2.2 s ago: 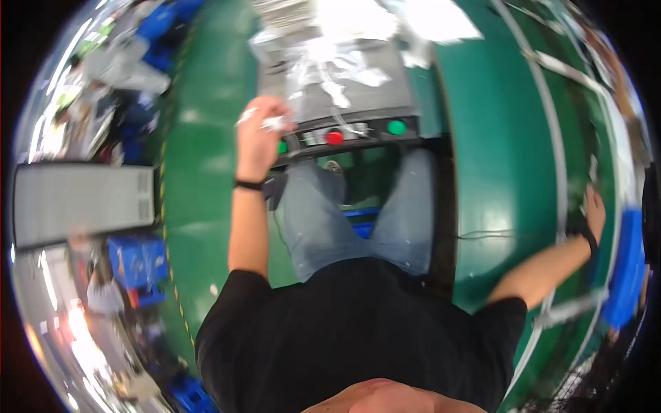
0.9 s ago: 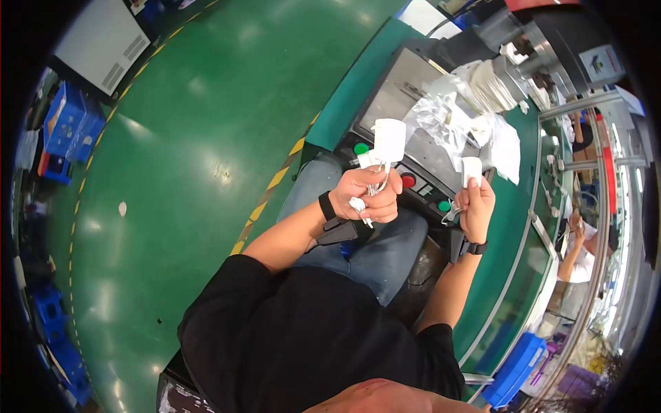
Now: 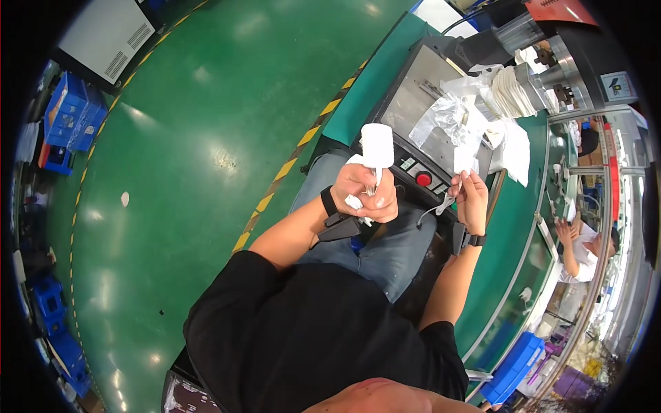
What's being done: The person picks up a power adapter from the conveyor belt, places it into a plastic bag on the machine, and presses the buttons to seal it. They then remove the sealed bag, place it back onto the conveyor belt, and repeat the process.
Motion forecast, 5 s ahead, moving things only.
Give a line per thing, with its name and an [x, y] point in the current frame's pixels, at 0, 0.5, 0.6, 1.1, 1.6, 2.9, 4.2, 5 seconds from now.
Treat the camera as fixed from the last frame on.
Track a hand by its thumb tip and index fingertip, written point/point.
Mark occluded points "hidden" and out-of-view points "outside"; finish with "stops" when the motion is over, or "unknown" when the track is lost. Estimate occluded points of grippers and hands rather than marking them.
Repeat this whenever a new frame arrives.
bunch of white power adapters: [368, 170] [368, 141] [346, 134] [332, 166] [344, 155] [411, 123] [319, 153] [373, 189]
white power adapter: [377, 146] [363, 115] [333, 119] hidden hidden hidden hidden hidden
white power adapter: [464, 158] [475, 128] [477, 125] [476, 126] [467, 127] [462, 125] hidden hidden
white power adapter: [526, 294] [526, 294] [526, 294] [526, 294] [526, 294] [521, 320] [474, 119] [467, 123]
left hand: [371, 180]/[375, 206] [377, 130]/[400, 136] [365, 117]/[394, 118] [363, 153]/[368, 167] [374, 139]/[377, 146] [451, 136]/[452, 142] [363, 164]/[371, 157] [401, 177]/[407, 137]
right hand: [466, 172]/[458, 174] [478, 150]/[470, 149] [477, 135]/[469, 134] [451, 128]/[465, 122] [449, 199]/[443, 199] [520, 316]/[521, 317] [458, 132]/[469, 126] [471, 237]/[477, 220]

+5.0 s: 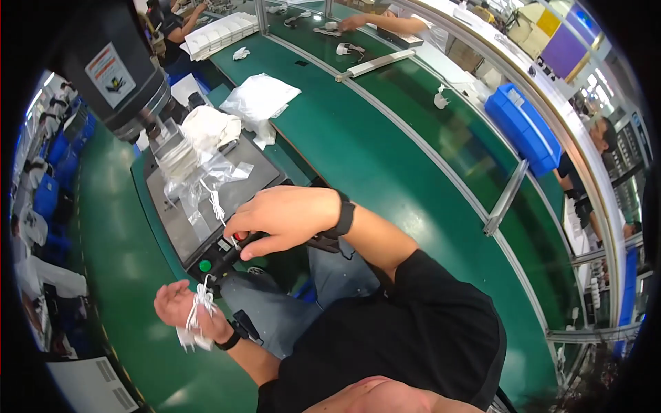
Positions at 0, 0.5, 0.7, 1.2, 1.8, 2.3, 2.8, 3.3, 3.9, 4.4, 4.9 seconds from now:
bunch of white power adapters: [196, 325] [188, 261] [189, 247] [192, 234] [193, 248] [183, 347] [201, 300] [199, 304] [183, 298] [181, 256] [175, 246]
white power adapter: [440, 100] [440, 100] [440, 105] [451, 86] [365, 103] [202, 162] [189, 170] stops
left hand: [194, 299]/[165, 287] [192, 235]/[191, 222] [193, 217]/[194, 207] [193, 199]/[200, 193] [180, 230]/[194, 213] [173, 328]/[172, 304] [201, 270]/[216, 265] [197, 269]/[209, 265] [190, 255]/[185, 239] [196, 218]/[195, 209] [192, 210]/[197, 204]
right hand: [250, 250]/[242, 232] [425, 93]/[437, 89] [431, 108]/[443, 102] [453, 78]/[444, 79] [352, 131]/[336, 109] [204, 173]/[206, 169] [213, 188]/[200, 168] [270, 222]/[272, 216] [260, 250]/[223, 228] [339, 184]/[315, 165] [381, 211]/[367, 194]

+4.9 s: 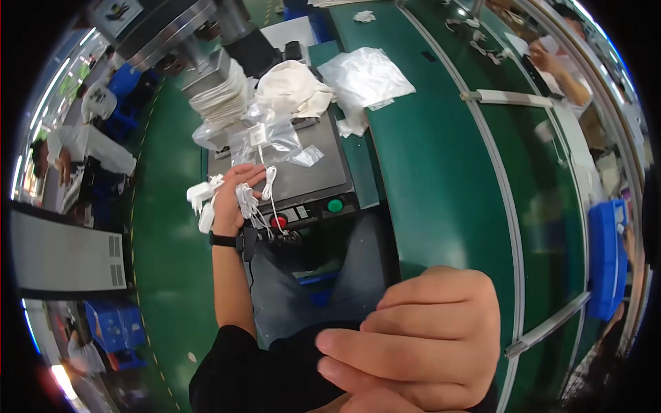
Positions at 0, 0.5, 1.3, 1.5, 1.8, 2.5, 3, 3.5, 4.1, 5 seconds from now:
bunch of white power adapters: [211, 201] [211, 202] [214, 200] [215, 200] [217, 199] [212, 205] [222, 192] [214, 223] [192, 310] [199, 266]
white power adapter: [258, 134] [258, 134] [258, 134] [258, 134] [258, 134] [258, 134] [253, 136] [242, 206] hidden hidden
white power adapter: [543, 131] [543, 131] [543, 131] [543, 131] [543, 131] [538, 168] [550, 128] [301, 157] [271, 131] [253, 139]
left hand: [243, 174]/[252, 168] [234, 168]/[247, 167] [237, 166]/[251, 166] [237, 167]/[251, 167] [239, 167]/[253, 167] [233, 171]/[246, 170] [251, 164]/[265, 158] [220, 211]/[245, 185] [189, 287]/[196, 276] [201, 244]/[212, 237]
right hand: [382, 388]/[365, 395] [358, 375]/[336, 375] outside outside outside [532, 175]/[543, 173] [544, 148]/[544, 137] [331, 158]/[323, 159] [269, 150]/[272, 130] [312, 224]/[321, 224]

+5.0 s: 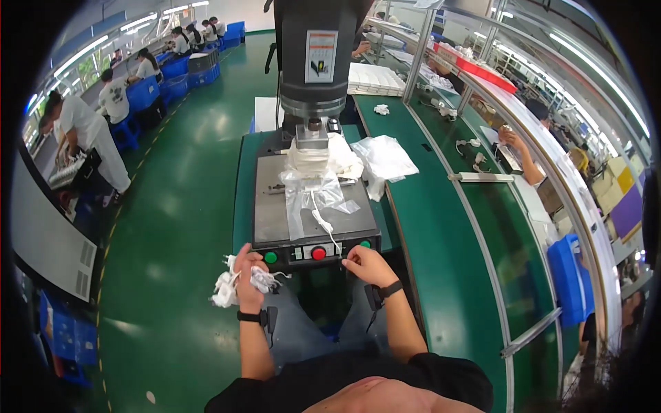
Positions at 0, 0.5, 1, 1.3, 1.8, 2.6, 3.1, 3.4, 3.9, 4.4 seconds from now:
bunch of white power adapters: [233, 283] [245, 269] [269, 225] [268, 218] [287, 231] [276, 255] [285, 257] [285, 257] [285, 256] [294, 255]
white power adapter: [309, 184] [309, 184] [309, 184] [309, 184] [304, 200] hidden hidden hidden hidden hidden
left hand: [242, 262]/[254, 258] [267, 244]/[276, 234] [301, 209]/[303, 203] [303, 206]/[311, 205] [303, 214]/[315, 208] [307, 243]/[325, 247] [318, 253]/[337, 263] [317, 256]/[336, 265] [313, 254]/[334, 264] [328, 257]/[340, 264]
right hand: [345, 260]/[352, 261] [335, 269]/[338, 272] [408, 260]/[402, 261] [401, 255]/[394, 257] [366, 229]/[363, 223] [316, 294]/[306, 284] [321, 296]/[307, 281] [323, 300]/[306, 281] [317, 295]/[304, 281] [320, 301]/[303, 283]

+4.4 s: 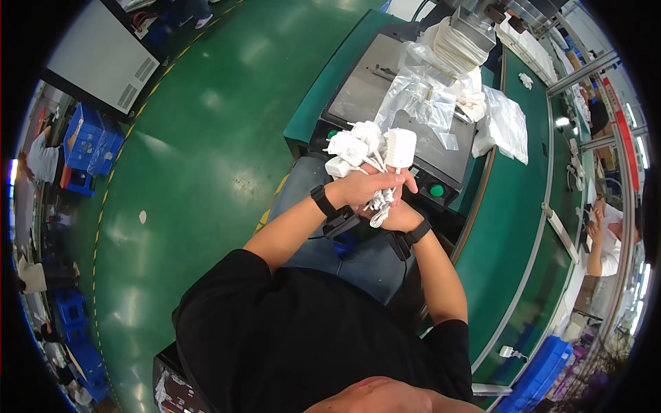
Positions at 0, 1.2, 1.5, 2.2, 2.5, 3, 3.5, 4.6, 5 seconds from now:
bunch of white power adapters: [368, 151] [394, 232] [391, 233] [390, 234] [378, 220] [374, 218] [375, 223] [366, 211] [367, 186]
left hand: [402, 178]/[409, 194] [400, 267]/[411, 268] [401, 268]/[402, 272] [395, 273]/[406, 275] [395, 259]/[412, 248] [387, 252]/[392, 254] [389, 260]/[394, 265] [374, 226]/[377, 252] [378, 206]/[381, 235]
right hand: [360, 213]/[355, 184] [425, 213]/[409, 193] [404, 198]/[411, 207] [405, 199]/[406, 203] [420, 217]/[405, 198] [405, 192]/[400, 205] [396, 173]/[401, 211] [375, 206]/[370, 191] [403, 186]/[398, 158]

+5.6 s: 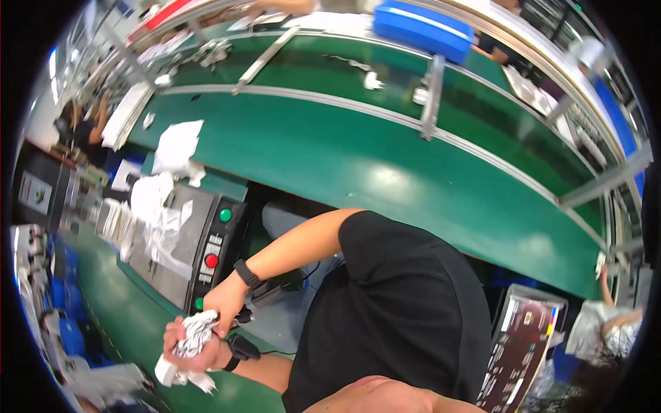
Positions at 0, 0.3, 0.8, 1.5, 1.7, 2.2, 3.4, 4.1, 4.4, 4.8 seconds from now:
bunch of white power adapters: [188, 353] [172, 325] [455, 97] [514, 123] [514, 123] [514, 123] [514, 123] hidden hidden hidden
white power adapter: [420, 96] [420, 96] [420, 96] [420, 96] [418, 97] hidden [300, 135] [300, 135] [300, 135] hidden
white power adapter: [372, 81] [372, 81] [372, 81] [372, 81] [372, 81] [402, 88] [275, 142] [275, 142] [275, 142] hidden
white power adapter: hidden hidden hidden [310, 61] [310, 61] [310, 61] [306, 65] [265, 105] [244, 130] hidden
clear plastic bag: [165, 232] [165, 232] [165, 232] [165, 232] [165, 232] [165, 232] [165, 232] [165, 232] [166, 240] [164, 194]
left hand: [176, 350]/[173, 337] [157, 317]/[148, 307] [317, 244]/[335, 237] [263, 252]/[274, 256] [275, 289]/[277, 290] [270, 299]/[273, 300] [267, 303]/[269, 304] [197, 261]/[186, 259] [189, 253]/[168, 256] [184, 248]/[168, 251]
right hand: [223, 335]/[219, 327] [204, 302]/[217, 302] [461, 63]/[470, 74] [467, 81]/[467, 72] [422, 105]/[413, 89] [410, 96]/[402, 85] [309, 69]/[309, 61] [222, 160]/[221, 151] [182, 234]/[183, 220] [209, 175]/[201, 175]

